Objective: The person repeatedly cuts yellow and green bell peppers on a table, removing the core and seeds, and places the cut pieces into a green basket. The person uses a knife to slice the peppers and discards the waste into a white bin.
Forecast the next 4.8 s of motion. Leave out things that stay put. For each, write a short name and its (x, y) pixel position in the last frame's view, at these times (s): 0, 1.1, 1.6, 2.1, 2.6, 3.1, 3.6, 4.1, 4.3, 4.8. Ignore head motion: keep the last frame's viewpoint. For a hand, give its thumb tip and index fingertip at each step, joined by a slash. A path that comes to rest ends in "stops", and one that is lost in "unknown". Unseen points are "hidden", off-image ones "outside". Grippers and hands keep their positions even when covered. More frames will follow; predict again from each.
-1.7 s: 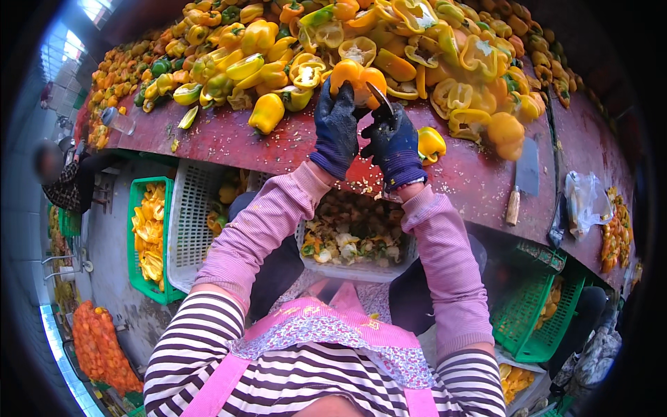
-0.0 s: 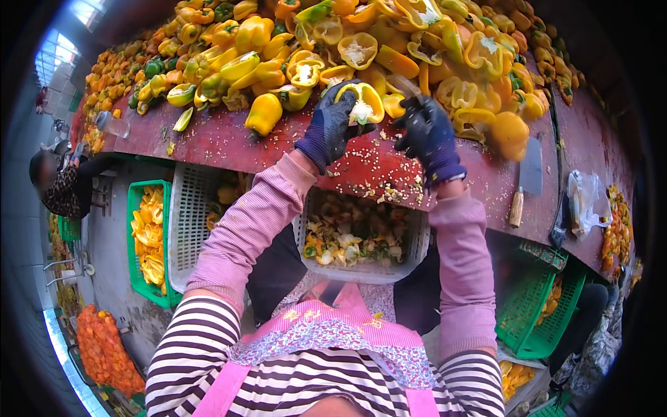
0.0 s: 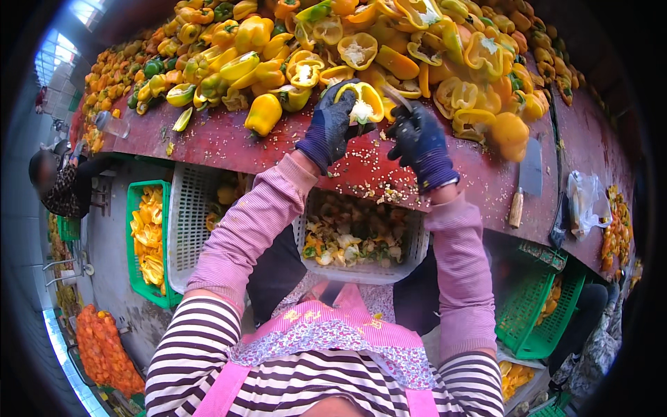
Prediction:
metal coring spoon: (399, 101) (420, 91) (396, 98) (377, 106) (339, 177) (370, 128) (368, 109) (378, 156) (382, 166) (379, 140)
yellow pepper half: (360, 103) (217, 204) hidden hidden hidden hidden hidden hidden hidden hidden
yellow pepper half with stem: (390, 107) (391, 123) (384, 111) (360, 98) (305, 106) hidden hidden hidden hidden hidden
orange-yellow pepper half: (337, 76) (337, 76) (337, 76) (337, 76) (337, 76) (337, 76) (344, 104) (371, 88) (365, 88) (160, 141)
left hand: (352, 92)/(363, 86) (385, 139)/(386, 99) (381, 115)/(387, 99) (366, 105)/(362, 85) (292, 91)/(313, 89) (329, 74)/(329, 55) (331, 100)/(334, 94) (355, 91)/(353, 74) (352, 83)/(357, 74) (184, 135)/(202, 136)
right hand: (394, 114)/(395, 119) (422, 111)/(423, 112) (390, 109)/(390, 97) (378, 126)/(378, 127) (355, 187)/(349, 177) (385, 140)/(385, 137) (363, 120)/(359, 121) (368, 118)/(358, 120) (360, 127)/(351, 132) (388, 150)/(388, 148)

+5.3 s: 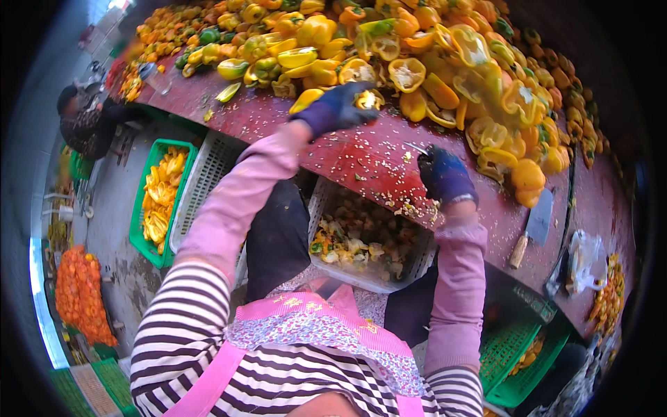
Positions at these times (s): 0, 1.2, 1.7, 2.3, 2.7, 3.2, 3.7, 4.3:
metal coring spoon: (419, 149) (432, 127) (387, 146) (358, 209) (407, 151) (427, 166) (423, 123) (397, 135)
small yellow pepper half: (367, 100) (410, 119) (394, 117) (355, 110) hidden hidden hidden hidden
round yellow pepper half: (406, 74) (406, 74) (406, 74) (406, 74) (406, 74) (414, 112) (418, 112) (391, 111)
left hand: (374, 115)/(371, 87) (408, 108)/(423, 104) (382, 84)/(405, 95) (339, 67)/(359, 76) (403, 67)/(392, 63) (404, 102)/(411, 107) (407, 103)/(409, 90) (382, 89)/(403, 97)
right hand: (423, 158)/(426, 161) (432, 142)/(428, 136) (385, 163)/(378, 164) (373, 219)/(371, 214) (418, 162)/(418, 161) (436, 115)/(428, 114) (425, 139)/(429, 135) (395, 156)/(390, 155)

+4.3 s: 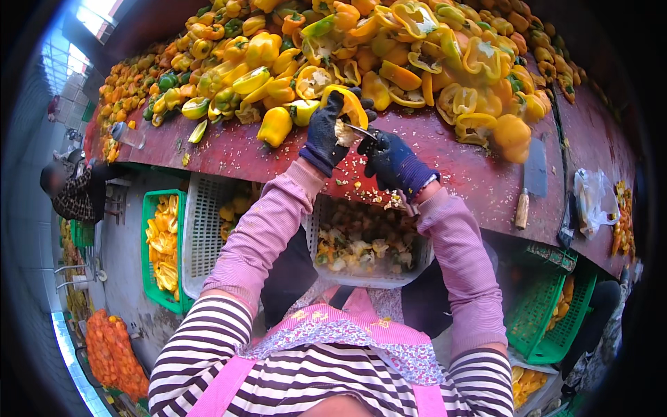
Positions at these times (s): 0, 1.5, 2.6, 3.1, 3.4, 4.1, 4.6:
metal coring spoon: (361, 131) (368, 153) (367, 123) (370, 171) (384, 163) (443, 139) (419, 114)
yellow pepper half: (314, 82) (314, 84) (353, 103) (226, 168) (205, 211) hidden hidden
left hand: (331, 91)/(356, 92) (303, 74)/(302, 68) (358, 91)/(357, 80) (206, 150)/(231, 140) (188, 213)/(203, 200) (336, 110)/(333, 94) (344, 86)/(348, 88)
right hand: (364, 152)/(360, 153) (383, 158)/(384, 155) (365, 145)/(365, 145) (379, 173)/(382, 174) (392, 172)/(396, 169) (446, 97)/(429, 96) (412, 107)/(403, 111)

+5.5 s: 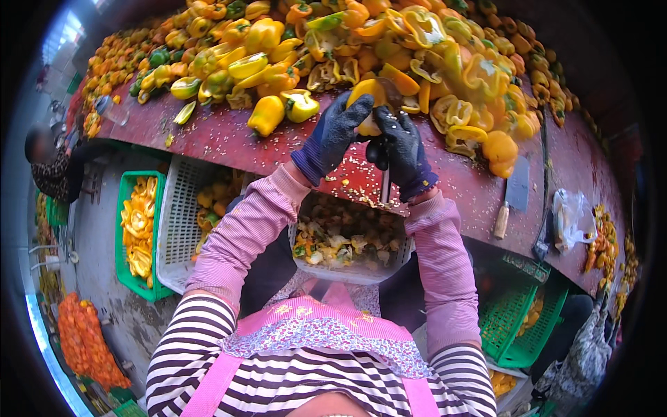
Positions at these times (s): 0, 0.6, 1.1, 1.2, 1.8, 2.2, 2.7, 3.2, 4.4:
metal coring spoon: (387, 162) (372, 170) (351, 198) (407, 140) (494, 162) (448, 118) (395, 121) (483, 131) (461, 178)
cleaver with wooden handle: (515, 191) (515, 191) (515, 191) (515, 191) (515, 191) (515, 191) (515, 191) (515, 191) (397, 134)
yellow pepper half: (367, 105) (352, 110) (216, 151) (210, 188) hidden hidden hidden hidden hidden
large orange bell pepper: (500, 152) (500, 152) (500, 152) (500, 152) (472, 160) (400, 126) (372, 144) (366, 133) (389, 151)
hollow yellow pepper piece: (465, 141) (465, 141) (465, 141) (465, 141) (455, 136) (450, 137) (443, 139) stops
left hand: (368, 100)/(377, 106) (344, 99)/(359, 98) (215, 142)/(224, 137) (201, 171)/(197, 154) (457, 161)/(458, 155) (394, 122)/(404, 123) (370, 159)/(376, 116) (366, 133)/(366, 114) (354, 117)/(354, 120)
right hand: (380, 108)/(369, 115) (358, 147)/(348, 148) (365, 207)/(365, 200) (414, 151)/(411, 145) (488, 164)/(487, 160) (441, 127)/(431, 121) (384, 136)/(389, 134) (473, 138)/(478, 142) (403, 186)/(403, 178)

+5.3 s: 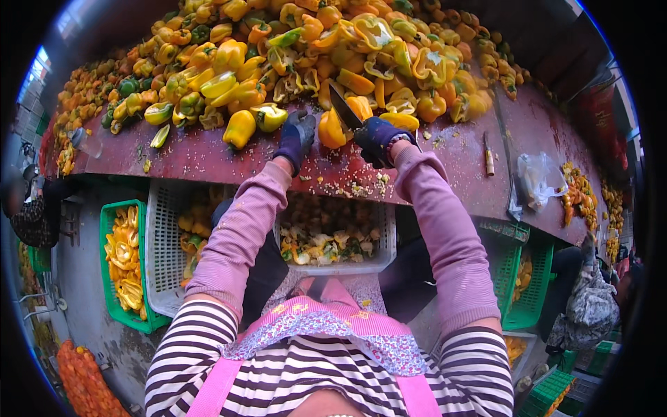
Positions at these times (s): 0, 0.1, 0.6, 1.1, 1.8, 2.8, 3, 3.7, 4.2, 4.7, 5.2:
cleaver with wooden handle: (345, 109) (352, 104) (443, 112) (454, 145) stops
large orange bell pepper: (344, 122) (341, 131) (344, 132) (317, 139) (329, 143) (324, 136) (425, 100) (388, 105) (371, 106) (329, 116) (309, 107)
torn orange pepper section: hidden hidden hidden hidden hidden hidden (286, 120) (109, 224) (115, 249) hidden hidden
left hand: (316, 114)/(309, 114) (335, 115)/(313, 100) (320, 135)/(324, 130) (326, 138)/(332, 131) (302, 138)/(303, 131) (292, 133)/(301, 127) (273, 130)/(278, 125) (105, 231)/(104, 213) (115, 246)/(121, 229) (333, 120)/(318, 100) (307, 117)/(299, 91)
right hand: (352, 134)/(358, 142) (359, 127)/(365, 136) (426, 129)/(428, 115) (320, 145)/(318, 119) (363, 140)/(362, 125) (357, 131)/(355, 123) (403, 112)/(405, 101) (402, 119)/(401, 101) (393, 116)/(389, 100) (343, 126)/(347, 110) (358, 147)/(341, 148)

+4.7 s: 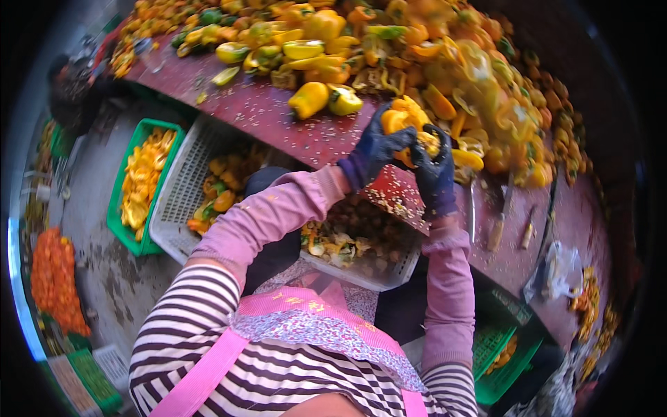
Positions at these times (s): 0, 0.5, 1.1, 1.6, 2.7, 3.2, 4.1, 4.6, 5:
cleaver with wooden handle: (503, 208) (503, 208) (508, 192) (510, 195) (411, 150) (451, 129) (445, 172) (415, 153) (540, 201)
large orange bell pepper: (406, 125) (392, 107) (390, 149) (390, 149) (399, 174) (400, 172) (404, 157) (384, 160) (146, 131)
left hand: (410, 131)/(402, 104) (386, 116)/(388, 87) (365, 152)/(373, 120) (369, 117)/(374, 106) (393, 155)/(390, 145) (394, 154)/(389, 145) (396, 175)/(386, 149) (374, 168)/(375, 148) (173, 134)/(156, 119)
right hand: (417, 141)/(426, 127) (426, 170)/(406, 162) (493, 200)/(502, 200) (472, 213)/(489, 199) (424, 187)/(424, 181) (449, 166)/(451, 166) (434, 208)/(435, 209) (419, 177)/(422, 177) (533, 224)/(539, 220)

